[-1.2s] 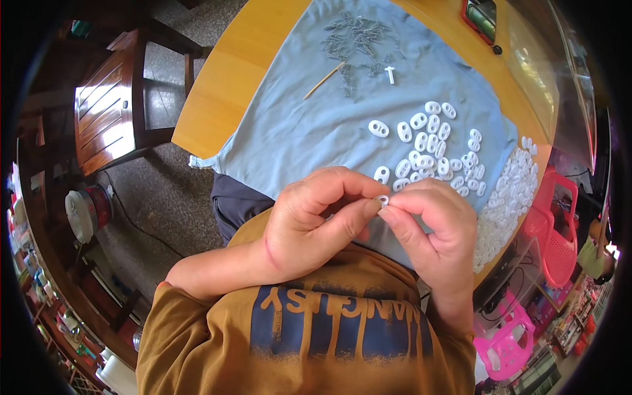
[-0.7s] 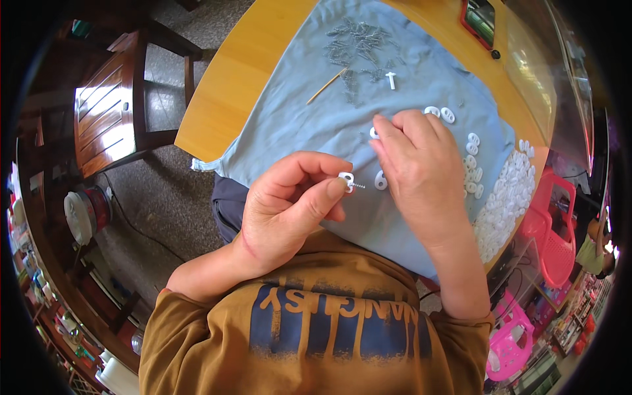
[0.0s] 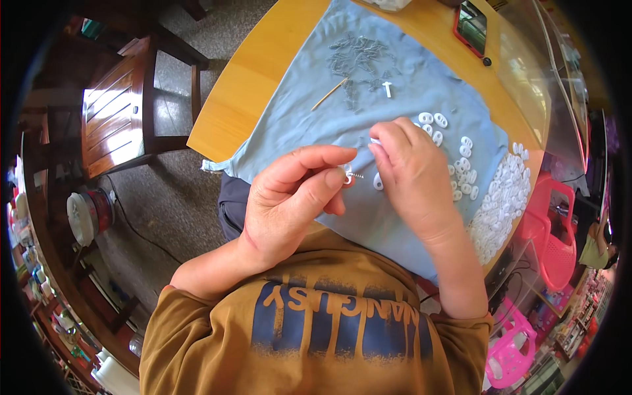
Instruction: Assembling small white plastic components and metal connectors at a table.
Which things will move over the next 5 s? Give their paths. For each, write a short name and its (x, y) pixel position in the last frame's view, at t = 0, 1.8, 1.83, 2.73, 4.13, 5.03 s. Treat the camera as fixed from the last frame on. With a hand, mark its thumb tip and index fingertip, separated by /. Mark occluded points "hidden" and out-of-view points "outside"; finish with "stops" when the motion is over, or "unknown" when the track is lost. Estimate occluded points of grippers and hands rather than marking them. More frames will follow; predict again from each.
white plastic insert with spring: (349, 178) (385, 197) (385, 197) (385, 210) (392, 223) (410, 145)
white oval cord-lock shell: (375, 141) (400, 193) (401, 193) (397, 207) (397, 221) (417, 146)
left hand: (332, 178)/(343, 156) (380, 209)/(387, 183) (380, 210)/(388, 181) (377, 227)/(395, 182) (383, 234)/(398, 201) (409, 147)/(415, 128)
right hand: (379, 147)/(382, 140) (402, 205)/(411, 186) (403, 205)/(411, 186) (397, 217)/(403, 192) (400, 229)/(400, 200) (467, 302)/(490, 269)

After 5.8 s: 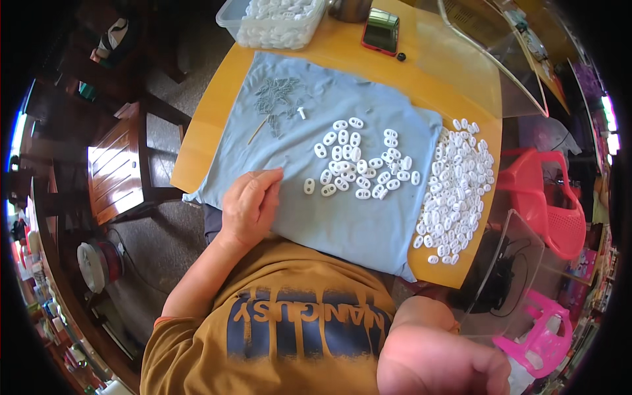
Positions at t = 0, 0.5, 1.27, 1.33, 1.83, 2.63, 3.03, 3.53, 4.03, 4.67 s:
left hand: (274, 183)/(277, 172) (279, 186)/(286, 175) (276, 184)/(282, 173) (276, 183)/(283, 173) (276, 184)/(282, 173) (237, 225)/(243, 218) (232, 208)/(241, 218) (241, 200)/(248, 206) (251, 197)/(255, 202) (253, 192)/(260, 197)

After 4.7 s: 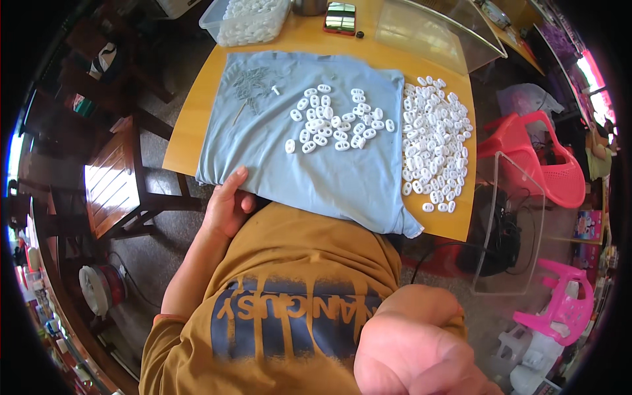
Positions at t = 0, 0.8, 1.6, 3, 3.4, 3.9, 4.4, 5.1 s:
white plastic cord-lock insert: hidden hidden hidden hidden hidden hidden (335, 153) (281, 83)
left hand: (240, 167)/(248, 173) (240, 176)/(240, 189) (252, 173)/(256, 166) (342, 174)/(362, 147) (332, 176)/(346, 160) (329, 176)/(341, 159) (323, 163)/(336, 147) (277, 90)/(282, 78)
right hand: outside outside (483, 339)/(544, 311) (369, 123)/(371, 107) (297, 91)/(294, 81) (287, 87)/(291, 80) (290, 83)/(292, 79) unknown

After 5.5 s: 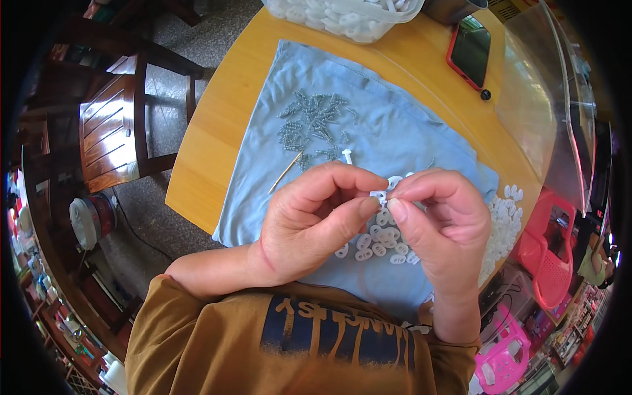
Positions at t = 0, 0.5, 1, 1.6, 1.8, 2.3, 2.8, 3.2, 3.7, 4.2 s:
white plastic cord-lock insert: (378, 197) (380, 204) (384, 197) (366, 188) (369, 195) (380, 220) (379, 219) (379, 216) (381, 219) (386, 229)
white oval cord-lock shell: hidden hidden hidden (408, 202) (410, 208) (409, 212) (405, 216) (404, 216) (396, 222) (398, 228)
small metal spring: (388, 197) (386, 204) (396, 200) (377, 191) (381, 198) (391, 223) (391, 223) (390, 219) hidden hidden
left hand: (369, 208)/(380, 184) (367, 215)/(379, 195) (375, 205)/(386, 182) (356, 197)/(364, 173) (357, 202)/(367, 179) (370, 228)/(381, 207) (373, 225)/(382, 206) (372, 222)/(380, 203) (374, 229)/(385, 208) (372, 244)/(394, 197)
right hand: (396, 206)/(405, 195) (393, 213)/(401, 206) (405, 209)/(410, 193) (413, 210)/(415, 195) (412, 215)/(416, 202) (410, 231)/(421, 215) (402, 237)/(415, 223) (400, 238)/(414, 226) (391, 233)/(404, 226) (393, 244)/(407, 217)

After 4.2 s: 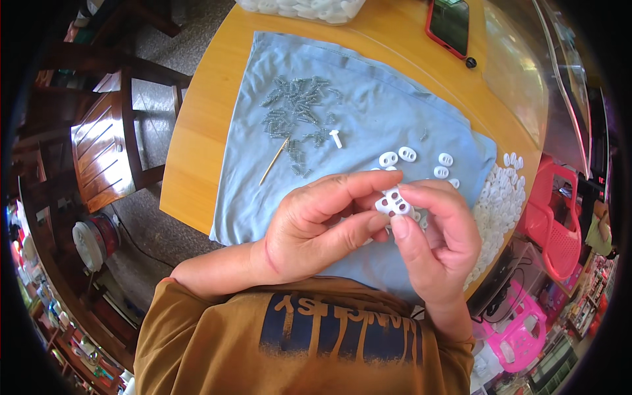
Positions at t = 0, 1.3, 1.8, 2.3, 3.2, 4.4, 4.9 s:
white plastic cord-lock insert: (386, 205) (394, 226) (400, 270) (390, 282) hidden hidden hidden
white oval cord-lock shell: (398, 201) (399, 223) (405, 268) (394, 283) hidden hidden hidden
left hand: (373, 224)/(390, 172) (378, 246)/(400, 210) (377, 282)/(403, 252) (375, 288)/(393, 266) outside (368, 241)/(386, 228) (357, 291)/(366, 287)
right hand: (396, 220)/(406, 189) (399, 242)/(406, 209) (394, 285)/(409, 253) (393, 294)/(402, 273) (395, 273)/(407, 256) (382, 291)/(377, 282) (376, 119)/(381, 112)

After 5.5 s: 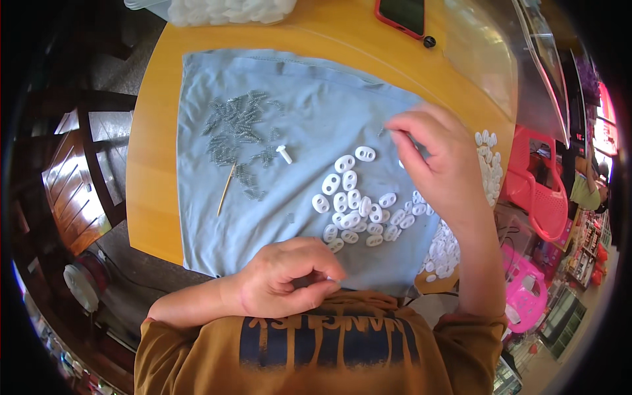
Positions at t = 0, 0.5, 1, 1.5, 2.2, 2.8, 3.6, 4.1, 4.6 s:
tangled metal springs: (333, 280) (333, 280) (336, 279) (369, 233) (355, 231) (342, 218) (407, 68) (403, 66) (402, 79)
left hand: (330, 284)/(337, 280) (329, 283)/(336, 279) (327, 281)/(335, 278) (344, 241)/(359, 218) (338, 245)/(338, 231) (326, 224)/(331, 230) (331, 218)/(338, 211) (329, 237)/(338, 226) (322, 240)/(333, 229)
right hand: (402, 136)/(400, 128) (398, 130)/(404, 128) (397, 138)/(404, 135) (383, 241)/(389, 225) (372, 233)/(355, 233) (351, 224)/(357, 220) (425, 75)/(431, 76) (424, 65)/(429, 66) (430, 78)/(435, 76)

